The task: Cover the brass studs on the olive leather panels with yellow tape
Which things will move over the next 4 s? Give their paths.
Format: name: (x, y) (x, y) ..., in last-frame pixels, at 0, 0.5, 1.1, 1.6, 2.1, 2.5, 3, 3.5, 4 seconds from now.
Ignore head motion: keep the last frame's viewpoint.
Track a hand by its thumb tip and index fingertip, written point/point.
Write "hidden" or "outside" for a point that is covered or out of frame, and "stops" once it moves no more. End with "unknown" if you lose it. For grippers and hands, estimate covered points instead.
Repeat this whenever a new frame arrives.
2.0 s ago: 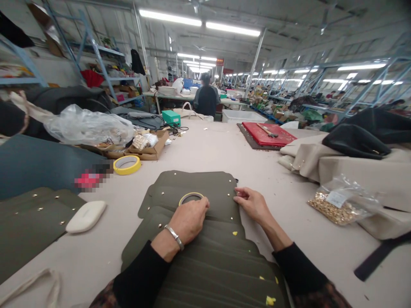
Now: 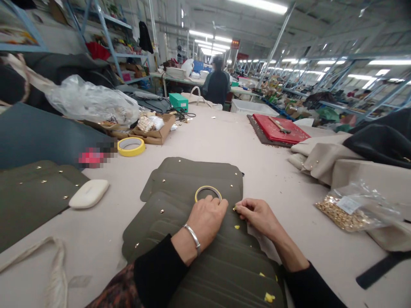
thin yellow tape roll: (208, 197) (208, 197) (210, 201) (216, 206) (210, 189) (212, 194) (215, 195) (210, 191) (213, 201)
left hand: (219, 208)/(222, 212) (218, 208)/(222, 211) (221, 214)/(223, 217) (228, 223)/(227, 228) (222, 197)/(225, 199) (222, 198)/(227, 180) (226, 205)/(231, 193) (227, 203)/(226, 208) (226, 213)/(227, 216)
right hand: (237, 207)/(236, 212) (236, 208)/(234, 203) (237, 210)/(232, 212) (237, 208)/(236, 212) (235, 208)/(232, 209) (238, 211)/(234, 214) (235, 204)/(230, 206) (234, 196)/(232, 199) (235, 190)/(234, 194)

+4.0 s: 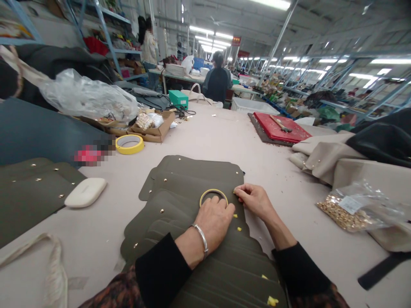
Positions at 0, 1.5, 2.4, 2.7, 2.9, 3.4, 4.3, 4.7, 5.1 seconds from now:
thin yellow tape roll: (213, 200) (213, 192) (217, 195) (212, 196) (212, 195) (209, 194) (207, 185) (206, 180) (210, 181)
olive leather panel with studs: (201, 176) (201, 176) (201, 176) (201, 176) (201, 176) (202, 175) (209, 172) (210, 173) (212, 174)
left hand: (227, 212)/(228, 216) (226, 200)/(231, 181) (232, 205)/(231, 209) (223, 208)/(225, 211) (225, 208)/(226, 212) (223, 204)/(224, 204) (220, 195)/(222, 196) (217, 190)/(220, 189) (218, 194)/(222, 193)
right hand: (236, 189)/(235, 193) (234, 200)/(228, 195) (237, 188)/(239, 192) (240, 190)/(240, 194) (239, 191)/(238, 195) (242, 188)/(246, 177) (239, 188)/(236, 189) (238, 194)/(236, 195) (238, 194)/(236, 196)

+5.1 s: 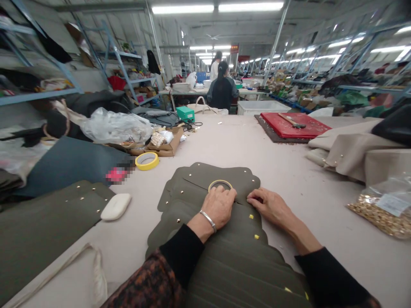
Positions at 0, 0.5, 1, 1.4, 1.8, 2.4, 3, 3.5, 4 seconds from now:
thin yellow tape roll: (220, 188) (213, 189) (209, 192) (210, 195) (209, 194) (215, 196) (217, 195) (218, 199) (213, 198)
olive leather panel with studs: (222, 181) (218, 183) (212, 186) (212, 188) (208, 205) stops
left hand: (229, 201)/(233, 200) (226, 196)/(229, 196) (222, 202)/(227, 203) (221, 207)/(226, 208) (221, 203)/(225, 206) (226, 205)/(230, 186) (229, 199)/(230, 201) (230, 204)/(231, 206) (225, 208)/(227, 210)
right hand: (250, 199)/(249, 201) (251, 202)/(249, 204) (250, 194)/(251, 176) (249, 194)/(245, 181) (245, 202)/(236, 198) (239, 204)/(230, 197) (238, 200)/(234, 202) (244, 200)/(247, 204) (243, 207)/(243, 214)

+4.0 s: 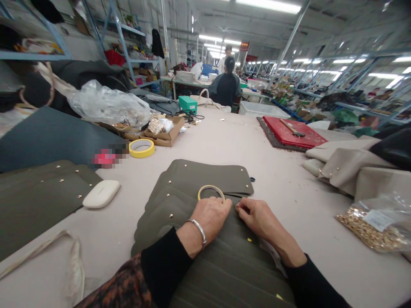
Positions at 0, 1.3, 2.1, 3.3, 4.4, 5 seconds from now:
thin yellow tape roll: (211, 196) (218, 195) (220, 194) (214, 188) stops
left hand: (222, 208)/(225, 210) (229, 202)/(238, 187) (231, 205)/(236, 190) (226, 197)/(226, 199) stops
right hand: (241, 208)/(239, 215) (243, 200)/(235, 195) (238, 204)/(233, 205) (250, 184)/(251, 187) (250, 188)/(253, 193) (247, 189)/(248, 185)

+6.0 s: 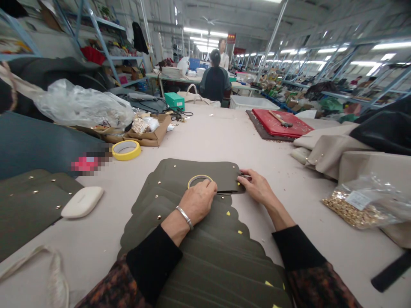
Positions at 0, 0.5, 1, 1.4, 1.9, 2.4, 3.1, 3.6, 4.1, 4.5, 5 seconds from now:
thin yellow tape roll: (200, 184) (198, 184) (197, 183) (204, 191) (207, 193) (207, 192) (200, 193) stops
olive leather panel with studs: (198, 175) (199, 175) (206, 182) (194, 194) stops
left hand: (215, 191)/(215, 193) (213, 190)/(213, 193) (212, 192)/(213, 194) (215, 196)/(223, 184) (223, 203)/(224, 183) (218, 196)/(217, 199) (212, 202)/(214, 205) (213, 202)/(215, 204) stops
right hand: (240, 179)/(240, 172) (229, 178)/(227, 161) (228, 176)/(225, 165) (233, 184)/(227, 180) (227, 201)/(220, 201) (228, 199)/(222, 199) (236, 196)/(238, 200) (233, 196)/(232, 190) (234, 196)/(231, 198) (235, 202)/(234, 209) (237, 204)/(234, 209)

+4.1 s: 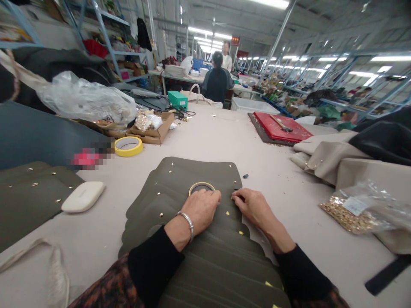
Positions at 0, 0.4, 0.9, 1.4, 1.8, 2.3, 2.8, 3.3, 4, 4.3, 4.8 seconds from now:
thin yellow tape roll: (202, 192) (205, 192) (203, 191) (208, 188) (210, 192) (215, 192) (226, 186) (215, 183) stops
left hand: (216, 202)/(216, 204) (219, 200)/(219, 203) (218, 201)/(218, 203) (219, 193)/(220, 196) (222, 200)/(226, 181) (224, 196)/(230, 193) (241, 191)/(238, 193) (228, 194)/(227, 195) stops
right hand: (236, 197)/(232, 199) (236, 203)/(235, 210) (238, 205)/(235, 210) (237, 204)/(238, 212) (230, 198)/(222, 195) (235, 196)/(232, 200) (241, 185)/(240, 188) (237, 183)/(239, 186) (239, 179)/(240, 171) (239, 184)/(234, 184) (236, 185)/(236, 187)

